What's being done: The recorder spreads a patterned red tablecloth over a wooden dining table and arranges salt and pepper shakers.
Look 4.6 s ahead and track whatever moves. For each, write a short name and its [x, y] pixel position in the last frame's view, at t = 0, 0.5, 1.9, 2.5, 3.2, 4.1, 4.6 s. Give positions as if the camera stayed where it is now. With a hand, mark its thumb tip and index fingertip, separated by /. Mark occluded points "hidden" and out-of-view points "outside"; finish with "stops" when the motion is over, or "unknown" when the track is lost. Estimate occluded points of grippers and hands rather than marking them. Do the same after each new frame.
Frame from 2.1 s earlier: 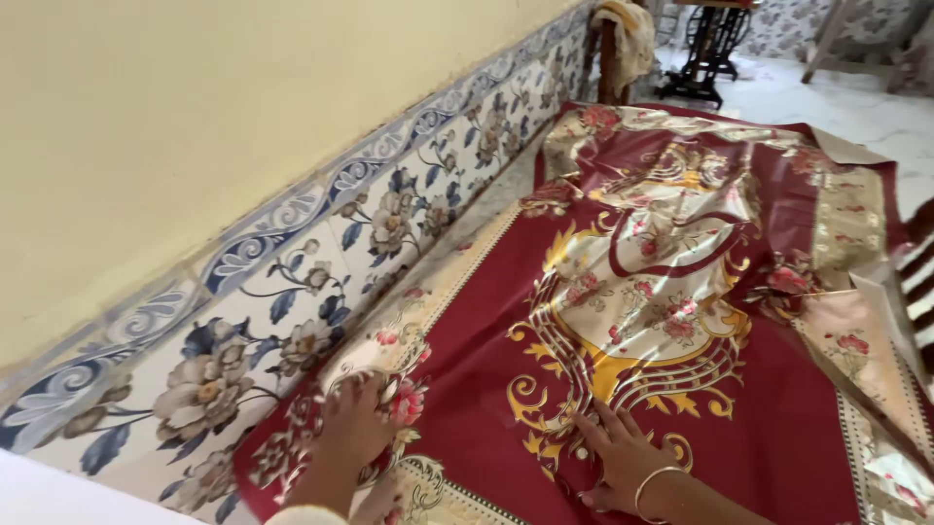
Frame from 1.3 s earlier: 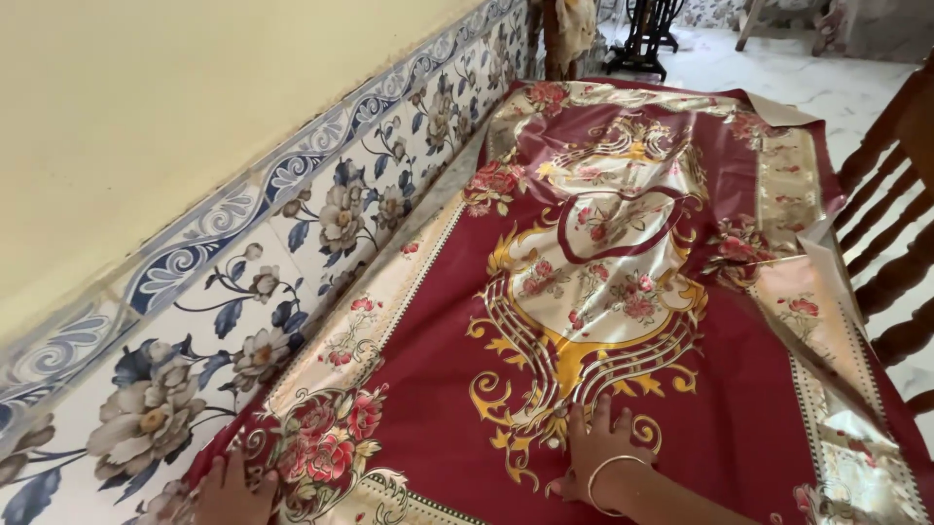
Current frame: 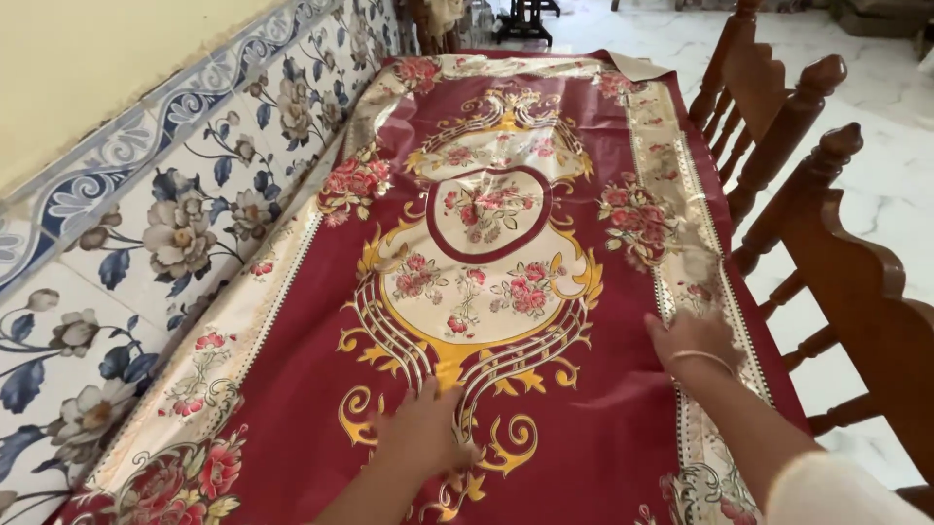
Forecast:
red and gold floral tablecloth: [487, 222] [490, 214] [504, 230] [519, 241] [564, 251] [548, 250] [537, 249]
left hand: [477, 465]/[456, 388] [500, 392]/[488, 316] [676, 510]/[654, 439] outside/[690, 461] outside/[776, 519] outside outside/[782, 520]
right hand: [648, 323]/[671, 323] [614, 331]/[631, 291] outside outside outside outside outside

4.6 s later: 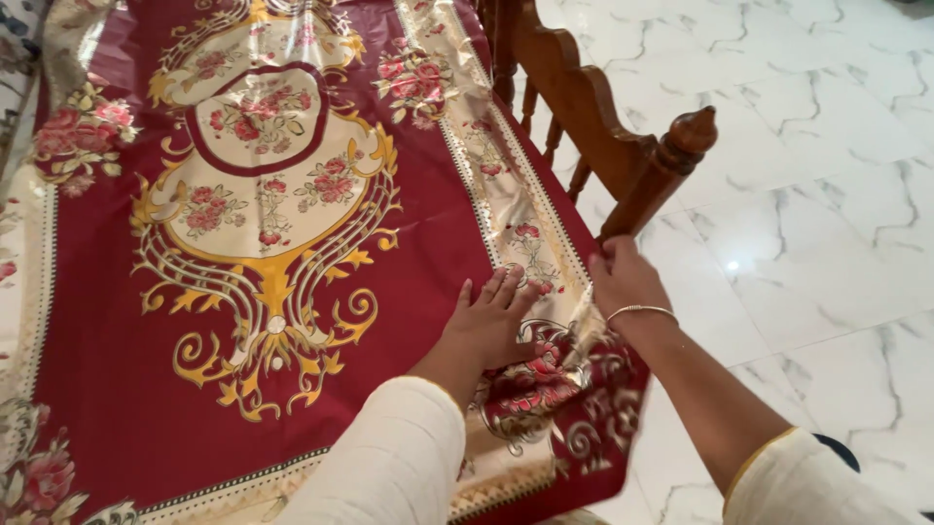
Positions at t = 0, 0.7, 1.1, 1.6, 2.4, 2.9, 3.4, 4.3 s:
red and gold floral tablecloth: [260, 134] [203, 149] [188, 158] [194, 153] [211, 146] [208, 149] [152, 156] outside
left hand: [543, 354]/[534, 281] [335, 343]/[297, 313] [190, 393]/[145, 374] [164, 412]/[126, 398] [298, 344]/[269, 317] [284, 346]/[254, 318] outside outside
right hand: [597, 271]/[603, 261] [419, 437]/[401, 379] [351, 421]/[336, 367] [496, 217]/[513, 203] [495, 201]/[512, 235] [496, 197]/[520, 234] [452, 205]/[472, 188] outside

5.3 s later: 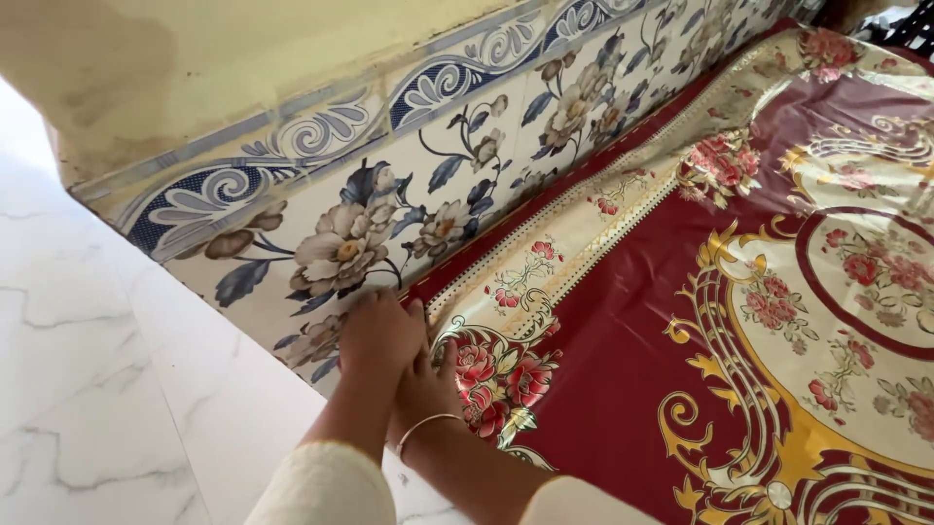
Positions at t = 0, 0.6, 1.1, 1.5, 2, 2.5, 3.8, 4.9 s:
red and gold floral tablecloth: [868, 277] [902, 277] [734, 249] [701, 254] [725, 268] [747, 268] [639, 240] [808, 207]
left hand: [416, 303]/[384, 290] [419, 297]/[381, 297] [395, 319]/[387, 325] [386, 316]/[390, 295] [396, 319]/[381, 315] [392, 313]/[379, 304] [516, 206]/[502, 224] [533, 185]/[523, 163]
right hand: [369, 397]/[375, 337] [490, 354]/[493, 335] [503, 259]/[491, 228] [505, 246]/[499, 225] [467, 257]/[471, 236] [464, 236]/[472, 218] [585, 134]/[595, 122] [574, 169]/[587, 138]

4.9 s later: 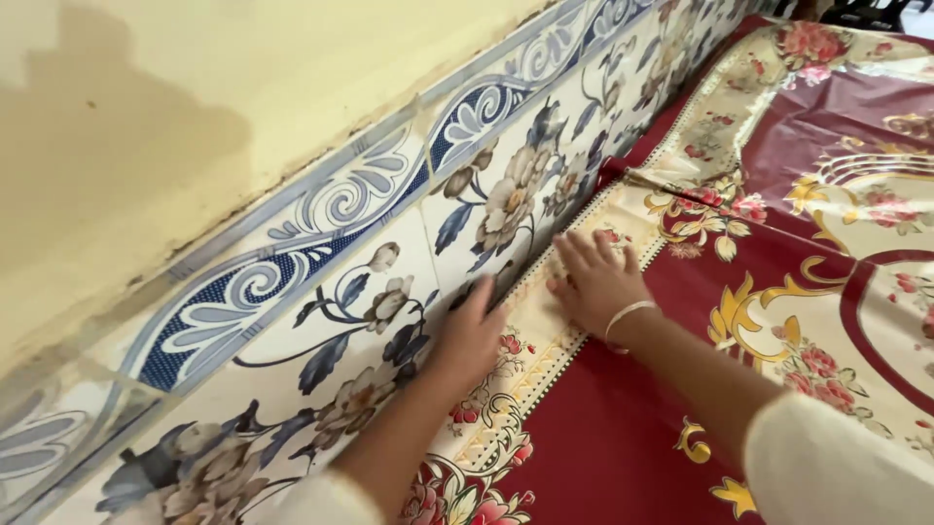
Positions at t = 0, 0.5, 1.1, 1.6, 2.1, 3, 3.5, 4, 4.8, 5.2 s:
red and gold floral tablecloth: [890, 321] outside outside outside outside [925, 336] [891, 331] [901, 316] [872, 300] outside
left hand: [500, 311]/[485, 278] [446, 395]/[436, 370] [483, 516]/[454, 448] [570, 488]/[532, 421] [582, 496]/[546, 422] outside outside outside outside outside
right hand: [550, 280]/[559, 235] [558, 426]/[560, 369] outside/[834, 483] outside/[839, 468] outside/[879, 472] outside outside outside outside outside

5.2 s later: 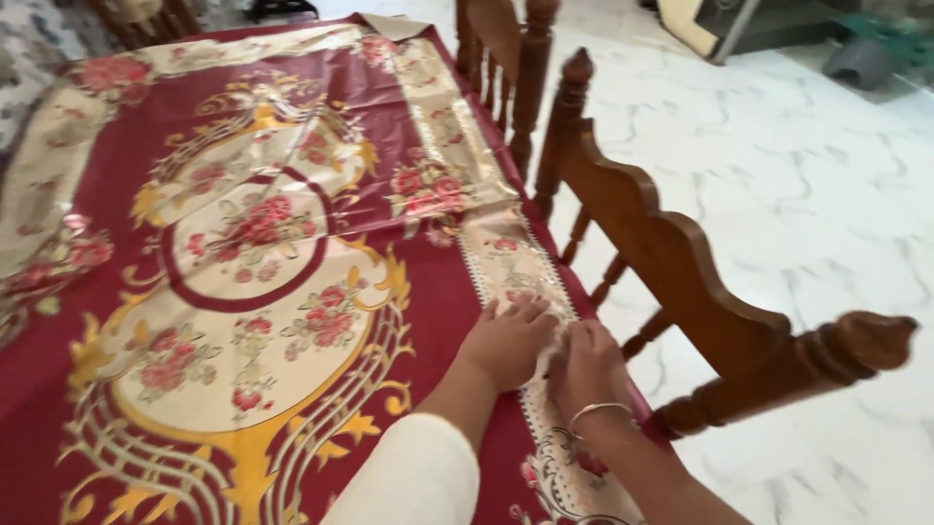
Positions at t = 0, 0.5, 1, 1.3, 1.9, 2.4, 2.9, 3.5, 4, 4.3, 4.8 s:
red and gold floral tablecloth: [245, 241] [254, 246] [251, 254] [247, 256] [246, 260] [239, 260] [239, 264] [239, 264] [239, 264] [239, 264] [252, 263]
left hand: [528, 345]/[546, 315] [601, 379]/[609, 343] [662, 419]/[622, 371] [646, 418]/[617, 368] [635, 415]/[610, 377] [548, 335]/[551, 316] [380, 337]/[373, 345] [227, 274]/[269, 302] [306, 145]/[304, 174] [272, 273]/[246, 298] [325, 274]/[318, 291]
right hand: [565, 356]/[575, 332] [604, 384]/[609, 364] [626, 491]/[645, 431] [611, 479]/[654, 434] [610, 480]/[644, 421] [570, 499]/[544, 437] outside/[388, 490] [393, 290]/[328, 352] [419, 102]/[366, 102] [355, 70]/[313, 63] [376, 112]/[314, 117]

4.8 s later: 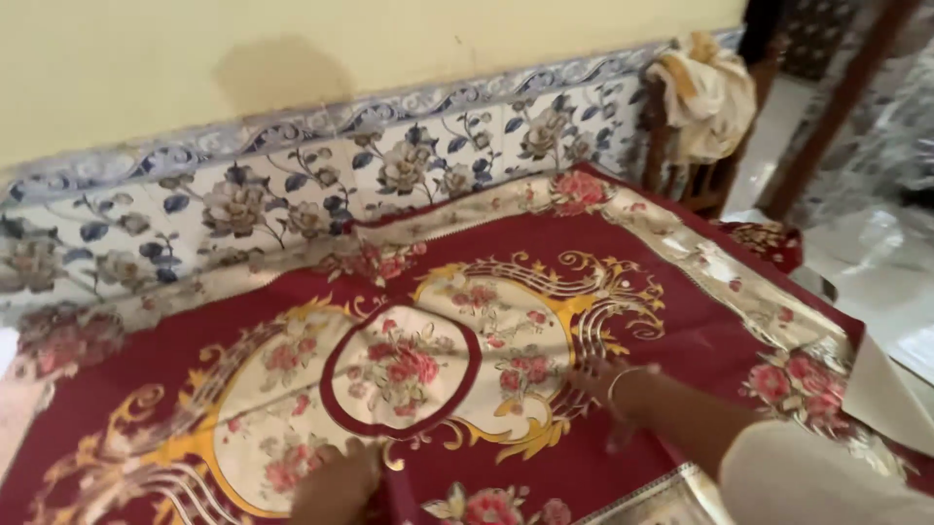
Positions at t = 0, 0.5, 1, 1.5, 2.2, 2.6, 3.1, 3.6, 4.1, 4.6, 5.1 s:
red and gold floral tablecloth: [400, 370] [400, 361] [396, 358] [396, 356] [404, 356] [403, 348] [390, 352] [408, 360] [476, 331] [498, 332] [488, 332]
left hand: [367, 452]/[359, 449] [369, 443]/[336, 434] [356, 428]/[312, 447] outside/[395, 473] outside/[539, 508] outside/[552, 494] outside [642, 480]/[628, 446] [854, 422]/[790, 361] [869, 435]/[814, 358] [876, 457]/[893, 390]
right hand: [613, 441]/[565, 361] [620, 453]/[570, 366] outside/[519, 469] outside/[516, 505] outside/[553, 523] outside/[576, 451] [636, 462]/[625, 421] [687, 336]/[687, 321] [784, 358]/[787, 321] [871, 347]/[875, 323] outside

